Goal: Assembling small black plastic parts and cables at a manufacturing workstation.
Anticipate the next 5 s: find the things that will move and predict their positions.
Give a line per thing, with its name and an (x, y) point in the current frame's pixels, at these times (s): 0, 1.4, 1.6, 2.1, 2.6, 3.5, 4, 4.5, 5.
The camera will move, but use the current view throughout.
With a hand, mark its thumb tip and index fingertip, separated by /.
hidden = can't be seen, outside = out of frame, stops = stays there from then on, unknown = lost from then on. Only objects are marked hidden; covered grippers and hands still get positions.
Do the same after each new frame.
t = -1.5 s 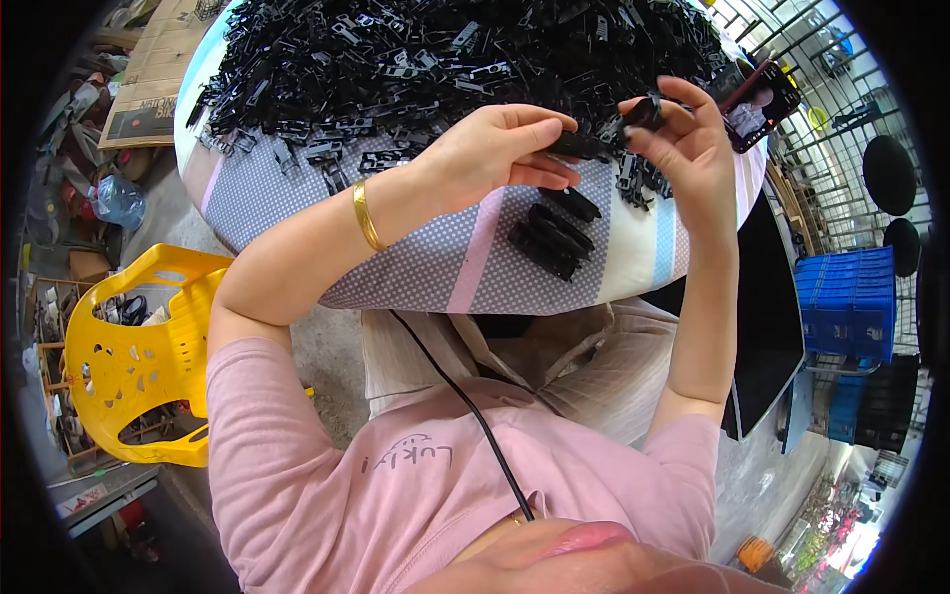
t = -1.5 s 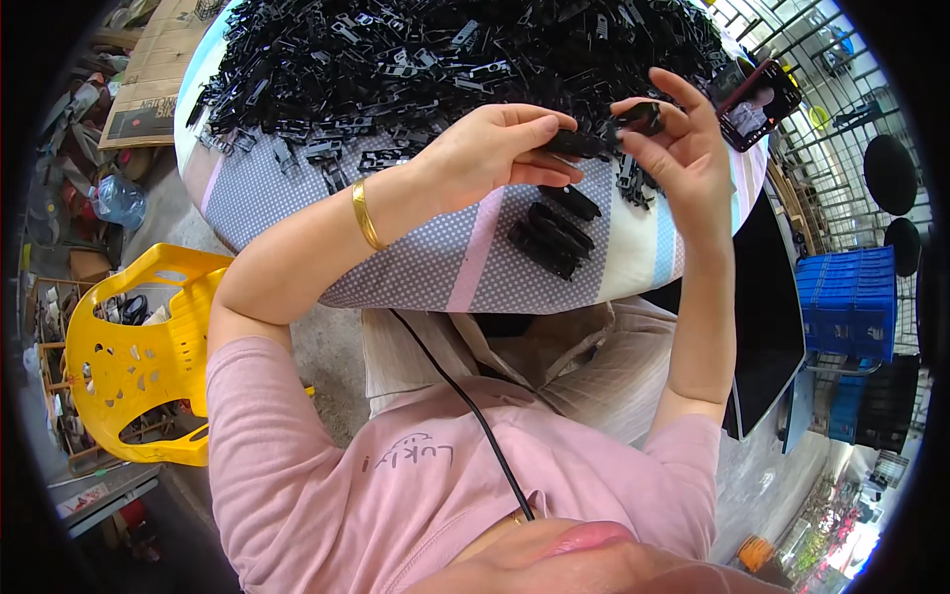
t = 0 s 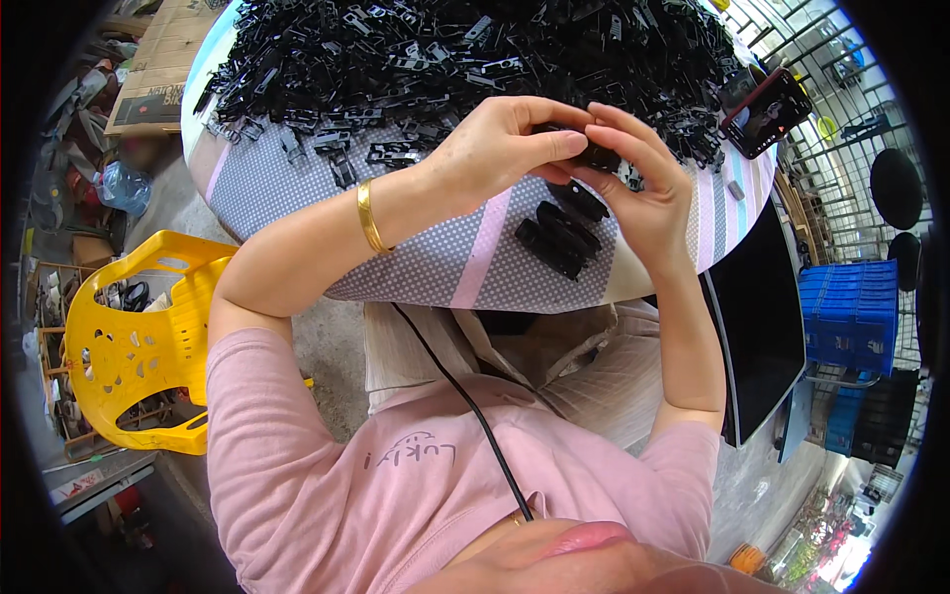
black plastic hair clip body: (582, 150) (585, 197) stops
black plastic hair clip body: hidden hidden hidden (530, 48) (584, 141) (585, 149) (597, 153) (573, 149) (573, 132)
left hand: (581, 140)/(587, 126) (451, 28)/(448, 15) (456, 25)/(452, 12) (503, 23)/(523, 31) (574, 120)/(569, 121) (571, 135)/(586, 133) (584, 142)/(595, 128) (573, 138)/(582, 134) (551, 108)/(573, 111)
right hand: (583, 170)/(589, 126) (648, 147)/(646, 126) (639, 148)/(636, 130) (629, 147)/(622, 127) (621, 148)/(640, 101) (606, 154)/(621, 122) (631, 128)/(629, 112) (643, 76)/(644, 64) (636, 134)/(631, 89)

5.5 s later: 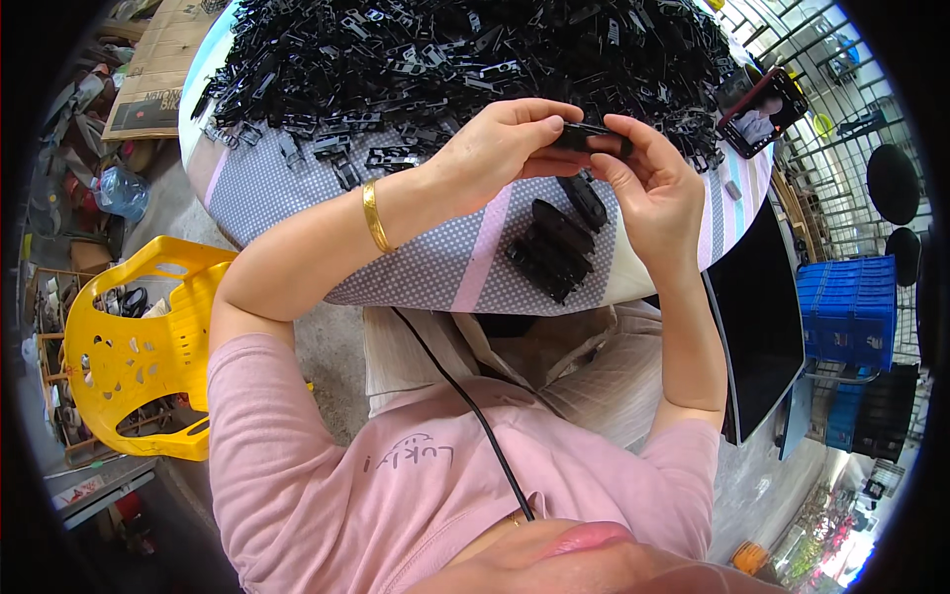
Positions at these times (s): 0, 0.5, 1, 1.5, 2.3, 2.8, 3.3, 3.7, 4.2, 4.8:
black plastic hair clip body: (582, 141) (577, 140) (590, 140) (563, 226) (574, 229) stops
black plastic hair clip body: hidden hidden hidden hidden (470, 52) (485, 27) (589, 139) (557, 151) (586, 150) (582, 159)
left hand: (555, 116)/(578, 118) (573, 138)/(575, 113) (590, 141)/(601, 122) (565, 189)/(559, 174) (452, 71)/(463, 48) (501, 36)/(500, 9) (573, 136)/(595, 120) (567, 121)/(582, 123) (578, 143)/(591, 138) (574, 143)/(593, 145)
right hand: (600, 158)/(605, 118) (588, 164)/(599, 127) (620, 148)/(603, 131) (579, 212)/(573, 207) (607, 192)/(599, 174) (616, 181)/(612, 158) (616, 177)/(620, 154) (617, 172)/(620, 156) (623, 169)/(622, 154) (607, 182)/(600, 161)

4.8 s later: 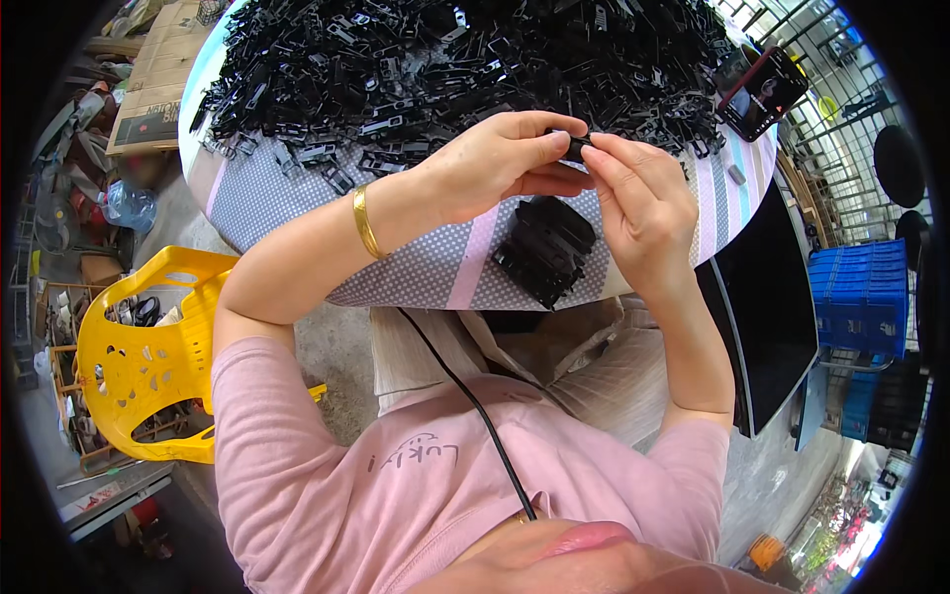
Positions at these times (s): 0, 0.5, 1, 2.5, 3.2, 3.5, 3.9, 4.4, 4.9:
black plastic hair clip body: (573, 148) (583, 161) (576, 158) (569, 140) (561, 137) (556, 128) (573, 129) (583, 187) (575, 197)
left hand: (563, 132)/(585, 133) (567, 140)/(580, 137) (561, 134)/(578, 135) (550, 116)/(566, 120) (545, 117)/(562, 117) (560, 130)/(568, 111) (565, 129)/(572, 87) (578, 196)/(598, 173) (488, 61)/(489, 38)
right hand: (600, 170)/(590, 149) (623, 84)/(619, 71) (593, 42)/(611, 39) (638, 53)/(628, 30) (586, 140)/(583, 128) (580, 139)/(576, 123) (597, 145)/(586, 114) (845, 439)/(778, 392) (769, 559)/(749, 514)

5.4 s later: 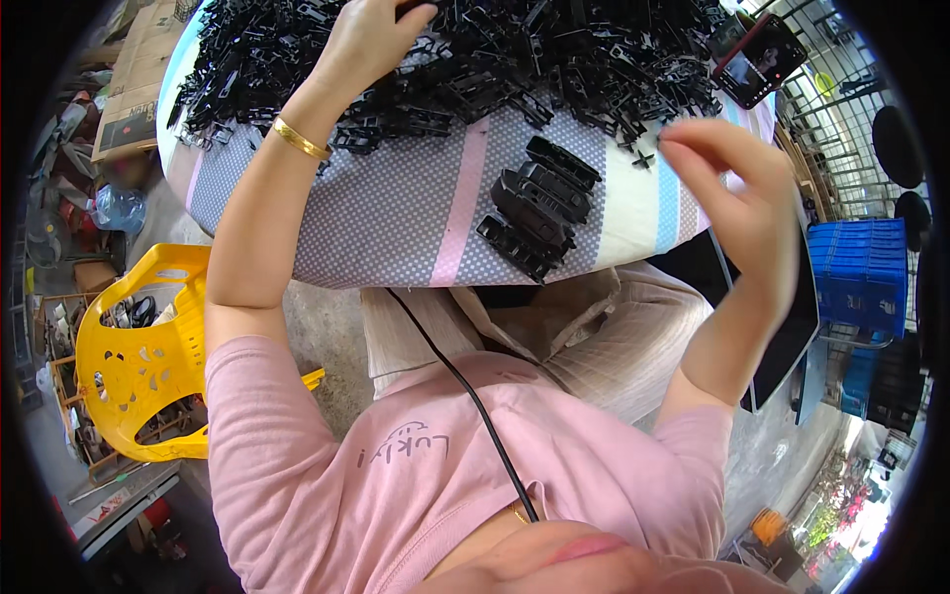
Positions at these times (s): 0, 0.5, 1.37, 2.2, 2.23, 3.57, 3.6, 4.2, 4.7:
black plastic hair clip body: (408, 7) (522, 62) (561, 74) (532, 85) (531, 81) (546, 98) (545, 98) (560, 96) (588, 178)
left hand: (432, 9)/outside (491, 20)/(525, 45) (530, 75)/(550, 67) (543, 94)/(551, 58) (547, 97)/(556, 63) (534, 78)/(556, 76) (536, 80)/(556, 76) (556, 104)/(576, 50) (555, 126)/(553, 104)
right hand: (681, 153)/(680, 135) (632, 107)/(632, 107) (596, 91)/(595, 83) (571, 106)/(596, 115) (583, 90)/(603, 101) (570, 110)/(570, 89) (569, 110)/(569, 90) (586, 126)/(566, 82) (584, 129)/(584, 100)

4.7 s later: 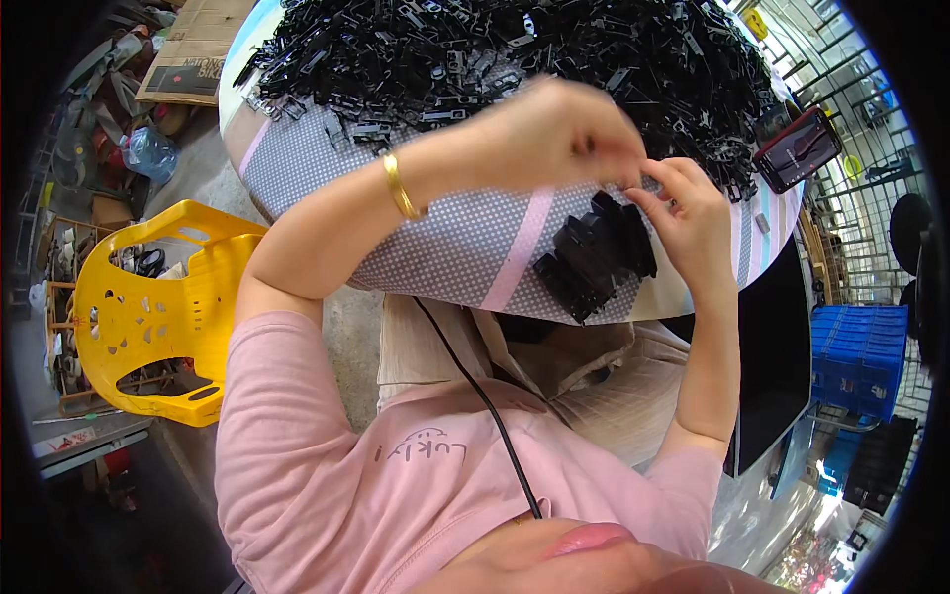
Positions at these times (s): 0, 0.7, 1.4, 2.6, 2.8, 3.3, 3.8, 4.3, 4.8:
black plastic hair clip body: hidden hidden (525, 67) (629, 139) (630, 140) (633, 144) (637, 142) (640, 152) (638, 152)
left hand: (625, 187)/(624, 166) (478, 29)/(492, 15) (513, 76)/(516, 65) (596, 117)/(622, 110) (596, 130)/(627, 114) (612, 151)/(651, 114) (618, 117)/(627, 106) (617, 121)/(625, 121) (629, 149)/(641, 127)
right hand: (640, 192)/(646, 165) (623, 200)/(638, 198) (637, 203)/(643, 180) (642, 166)/(650, 137) (647, 165)/(658, 134) (645, 167)/(656, 137) (643, 164)/(655, 137) (647, 172)/(664, 143) (631, 172)/(643, 137)

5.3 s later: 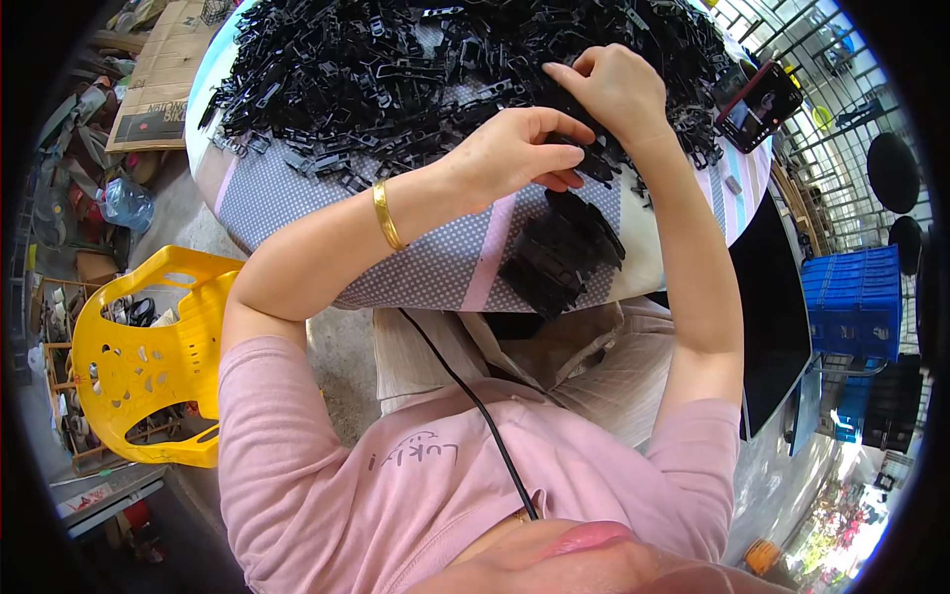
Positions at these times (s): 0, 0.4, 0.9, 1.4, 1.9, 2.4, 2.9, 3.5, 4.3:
black plastic hair clip body: (588, 160) (548, 84) (576, 157) (557, 111) (588, 133) (584, 143) (561, 226) (512, 198) (512, 198)
black clip lever piece: hidden (626, 118) (616, 149) (614, 132) (599, 137) hidden hidden hidden hidden
black plastic hair clip body: hidden hidden hidden hidden hidden hidden (415, 42) (501, 53) (558, 136)
left hand: (580, 154)/(587, 141) (560, 105)/(562, 59) (586, 143)/(589, 131) (542, 80)/(552, 90) (572, 119)/(580, 98) (586, 150)/(594, 112) (413, 44)/(417, 15) (489, 33)/(506, 36) (554, 103)/(568, 128)
right hand: (551, 70)/(582, 73) (637, 103)/(617, 109) (639, 144)/(626, 167) (628, 150)/(623, 137) (617, 143)/(611, 151) (608, 166)/(601, 135) (594, 218)/(583, 204) (580, 163)/(585, 157) (591, 150)/(589, 129)

